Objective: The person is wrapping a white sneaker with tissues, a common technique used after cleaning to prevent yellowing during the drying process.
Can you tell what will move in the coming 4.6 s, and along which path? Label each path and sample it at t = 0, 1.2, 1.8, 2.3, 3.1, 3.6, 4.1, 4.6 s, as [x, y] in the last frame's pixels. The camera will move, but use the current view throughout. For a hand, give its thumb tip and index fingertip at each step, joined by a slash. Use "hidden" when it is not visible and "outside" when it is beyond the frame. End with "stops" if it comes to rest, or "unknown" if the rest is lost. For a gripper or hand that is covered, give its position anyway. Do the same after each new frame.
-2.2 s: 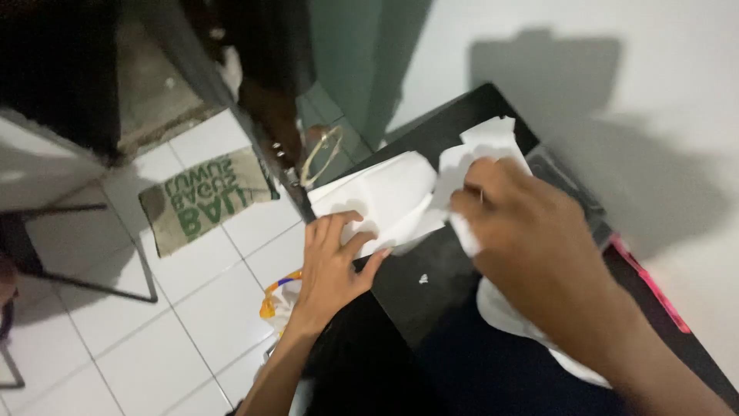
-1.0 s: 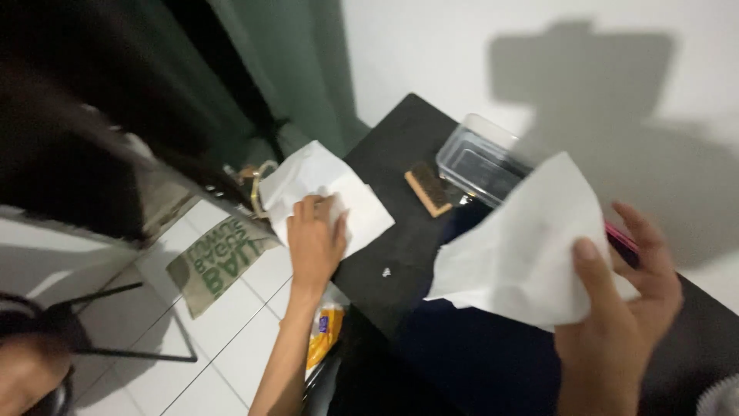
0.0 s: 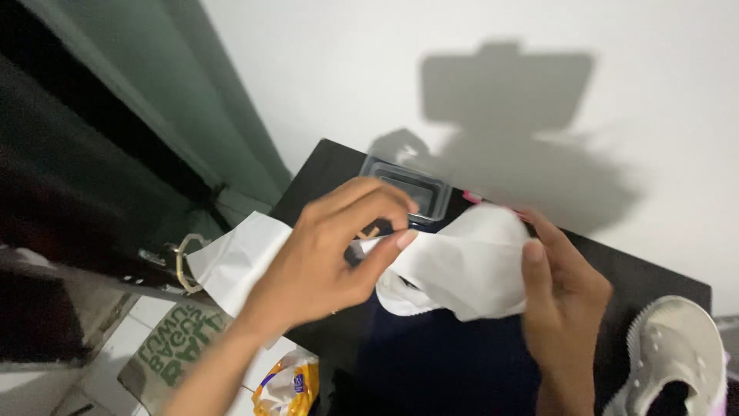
white tissue sheet: [464, 263] [377, 261] [421, 237] [420, 250] [400, 235] [395, 224] [399, 161] [407, 183]
left hand: [409, 232]/[401, 236] [344, 212]/[351, 230] [349, 235]/[339, 189] [362, 242]/[348, 225] [334, 271]/[316, 220] [340, 247]/[315, 210] [357, 150]/[349, 129] [358, 194]/[329, 154]
right hand: [531, 242]/[518, 217] [416, 281]/[431, 223] [457, 240]/[482, 195] [458, 253]/[482, 196] [446, 245]/[468, 202] [425, 270]/[450, 196] [435, 187]/[442, 155] [444, 184]/[441, 163]

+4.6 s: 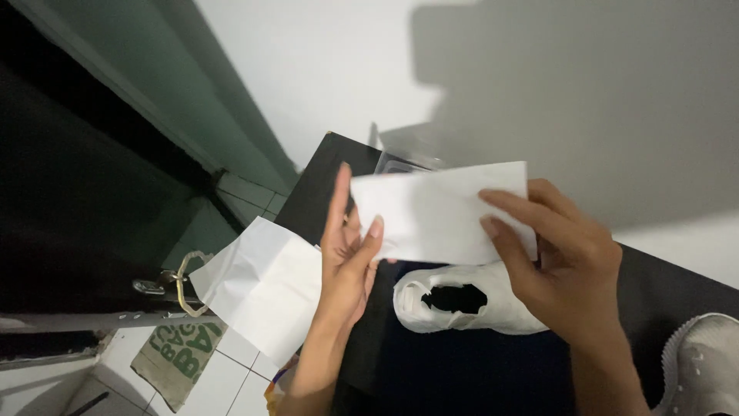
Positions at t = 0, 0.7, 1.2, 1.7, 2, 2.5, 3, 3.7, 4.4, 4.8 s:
white tissue sheet: [441, 214] [407, 199] [391, 168] [388, 168] [390, 173] [388, 173] [390, 177] [409, 189] [443, 189] [439, 191]
left hand: [382, 223]/[346, 171] [368, 203]/[359, 170] [362, 156]/[362, 122] [364, 152]/[368, 121] [364, 157]/[373, 126] [361, 159]/[369, 127] [372, 159]/[356, 118] [378, 157]/[369, 127] [450, 163]/[452, 150] [449, 168]/[457, 161]
right hand: [488, 219]/[486, 196] [464, 224]/[463, 188] [428, 181]/[429, 164] [412, 187]/[410, 173] [412, 190]/[410, 179] [414, 190]/[411, 178] [419, 188]/[417, 179] [454, 194]/[455, 194] [472, 161]/[456, 144] [448, 198]/[455, 166]

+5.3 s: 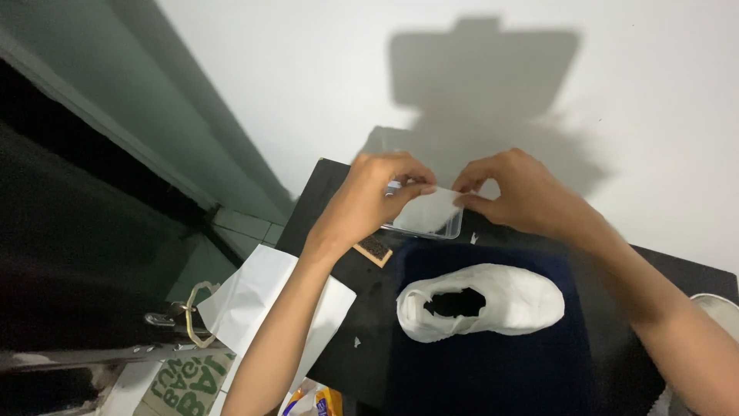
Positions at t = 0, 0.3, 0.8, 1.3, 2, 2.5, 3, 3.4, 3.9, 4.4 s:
white tissue sheet: [427, 209] [443, 213] [438, 205] [431, 200] [433, 221] [433, 212] [430, 200] stops
left hand: [431, 193]/[437, 184] [434, 202]/[440, 192] [416, 179]/[421, 177] [423, 172]/[425, 174] [424, 203]/[429, 211] [413, 186]/[423, 205] [409, 165]/[419, 187] [410, 165]/[421, 186] [418, 158]/[435, 175] [418, 168]/[432, 185]
right hand: [460, 203]/[455, 195] [473, 200]/[467, 199] [471, 185]/[465, 186] [468, 174]/[462, 176] [463, 218]/[456, 225] [462, 194]/[457, 196] [469, 187]/[460, 186] [473, 185]/[462, 187] [469, 179]/[468, 182] [472, 186]/[468, 190]

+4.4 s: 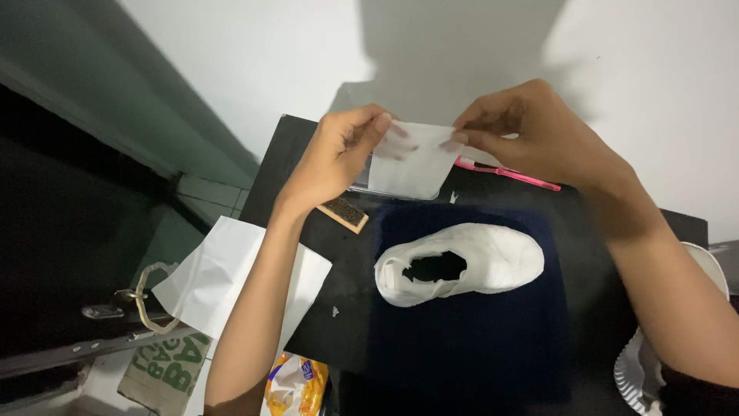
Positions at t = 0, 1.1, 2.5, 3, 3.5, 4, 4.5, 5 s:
white tissue sheet: [411, 158] [536, 156] [482, 338] [458, 313] [448, 301] [448, 312] [448, 313] [439, 306]
left hand: [390, 119]/[407, 140] [500, 86]/[477, 108] [431, 348]/[426, 350] [407, 309]/[406, 313] [398, 298]/[396, 301] [407, 325]/[406, 328] [420, 331]/[416, 331] [399, 311]/[396, 311]
right hand: [454, 139]/[448, 144] [549, 196]/[540, 106] [539, 343]/[535, 338] [507, 311]/[508, 306] [484, 316]/[490, 292] [493, 312]/[493, 306] [493, 316]/[492, 308] [494, 310]/[489, 296]

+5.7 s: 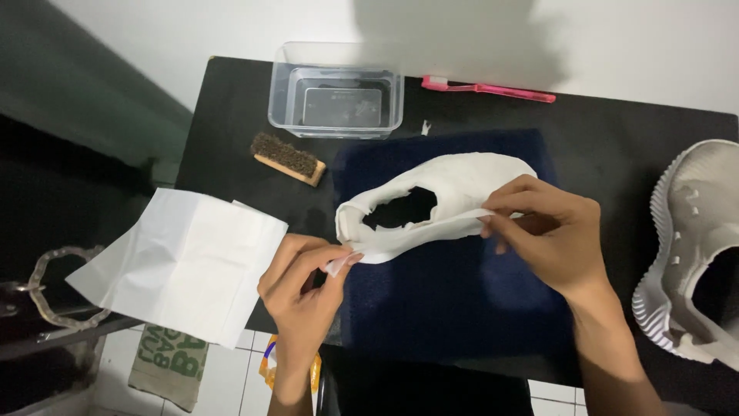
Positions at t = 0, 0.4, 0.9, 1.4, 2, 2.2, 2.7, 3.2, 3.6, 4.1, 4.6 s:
white tissue sheet: [413, 235] [415, 238] [410, 256] [403, 243] [402, 241] [400, 243] [399, 247] [404, 257] [394, 251] [393, 250] [399, 248]
left hand: [355, 249]/[351, 251] [353, 257]/[351, 258] [342, 271]/[337, 270] [338, 248]/[335, 249] [335, 244]/[333, 243] [330, 239]/[333, 243] [320, 259]/[332, 265] [324, 273]/[331, 275] [317, 248]/[323, 250] [318, 240]/[323, 239] [324, 239]/[330, 243]
right hand: [481, 218]/[478, 213] [482, 220]/[481, 218] [482, 246]/[478, 243] [472, 227]/[469, 220] [469, 223]/[466, 215] [469, 222]/[467, 214] [464, 226]/[465, 221] [471, 239]/[471, 230] [466, 233]/[467, 227] stops

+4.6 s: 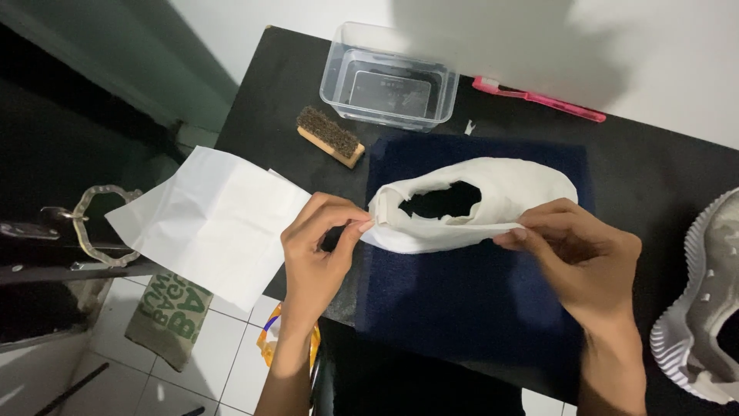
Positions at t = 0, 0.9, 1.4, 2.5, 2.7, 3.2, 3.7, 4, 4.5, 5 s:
white tissue sheet: [439, 236] [442, 242] [445, 231] [441, 228] [444, 227] [448, 226] [443, 224] [442, 218] [439, 214] [423, 230]
left hand: [366, 215]/[372, 220] [362, 238]/[365, 242] [366, 221]/[369, 224] [369, 192]/[364, 178] [371, 190]/[365, 184] [334, 198]/[341, 188] [417, 245]/[426, 242] [413, 246]/[422, 233] [420, 243]/[423, 235] [401, 230]/[416, 240]
right hand: [509, 231]/[513, 230] [521, 243]/[525, 237] [519, 224]/[523, 216] [516, 213]/[521, 211] [515, 206]/[519, 207] [538, 204]/[556, 180] [451, 276]/[439, 259] [453, 260]/[439, 242] [439, 230]/[431, 223] [451, 216]/[447, 236]

